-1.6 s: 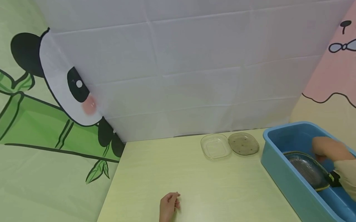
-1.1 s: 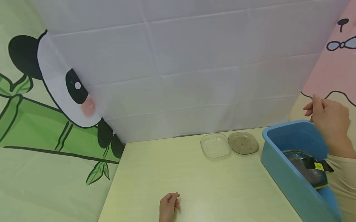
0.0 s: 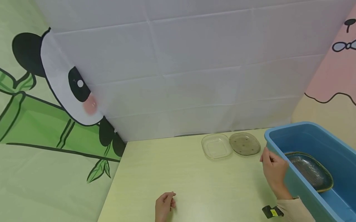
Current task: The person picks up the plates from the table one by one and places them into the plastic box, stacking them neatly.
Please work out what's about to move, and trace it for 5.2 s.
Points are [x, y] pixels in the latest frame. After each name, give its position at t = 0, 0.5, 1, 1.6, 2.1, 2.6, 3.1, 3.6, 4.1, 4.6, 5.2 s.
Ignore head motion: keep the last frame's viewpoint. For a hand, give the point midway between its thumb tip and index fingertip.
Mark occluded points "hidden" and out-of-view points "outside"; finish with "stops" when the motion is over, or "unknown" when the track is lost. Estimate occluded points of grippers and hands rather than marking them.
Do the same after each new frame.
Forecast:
clear gold-rimmed plate: [216, 146] [216, 146] [216, 146] [216, 146] [216, 146] [216, 146] [217, 146] [216, 147] [215, 151] [213, 161] [213, 166]
left hand: [169, 193] [170, 192] [173, 189] [190, 168] [204, 154] [207, 158] [206, 157] [203, 157] [199, 162] [195, 175] [195, 182]
right hand: [258, 155] [251, 170] [255, 172] [254, 176] [254, 179] [253, 180] [253, 182] [253, 183] [251, 184] [245, 185] [242, 182]

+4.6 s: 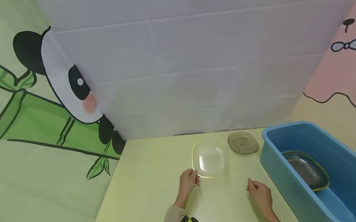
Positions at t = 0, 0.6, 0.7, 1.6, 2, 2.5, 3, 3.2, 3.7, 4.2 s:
clear gold-rimmed plate: [210, 159] [210, 165] [211, 165] [208, 168] [208, 170] [208, 172] [208, 171] [208, 170] [212, 165] [215, 149]
left hand: [193, 174] [193, 180] [193, 181] [190, 183] [191, 186] [191, 188] [193, 186] [193, 186] [192, 187] [188, 189]
right hand: [242, 184] [239, 180] [237, 178] [225, 174] [221, 179] [221, 181] [222, 179] [222, 178] [226, 173] [230, 158]

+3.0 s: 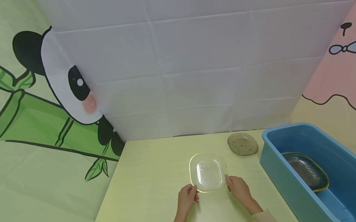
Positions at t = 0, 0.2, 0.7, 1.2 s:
clear gold-rimmed plate: [208, 173] [208, 171] [212, 166] [215, 150]
right hand: [222, 181] [222, 179] [226, 174] [230, 159]

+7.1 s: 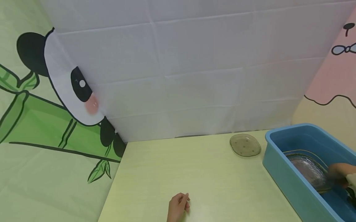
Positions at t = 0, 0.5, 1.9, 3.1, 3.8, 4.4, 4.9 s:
left hand: [184, 196] [184, 195] [185, 194] [190, 190] [222, 164] [229, 156] [234, 153]

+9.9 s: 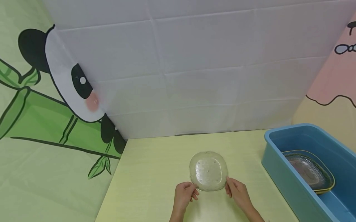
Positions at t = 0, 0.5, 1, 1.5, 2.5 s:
smoky gray translucent plate: [209, 171] [209, 172] [210, 172] [219, 151] [268, 102]
right hand: [220, 182] [220, 182] [222, 181] [231, 162] [283, 116]

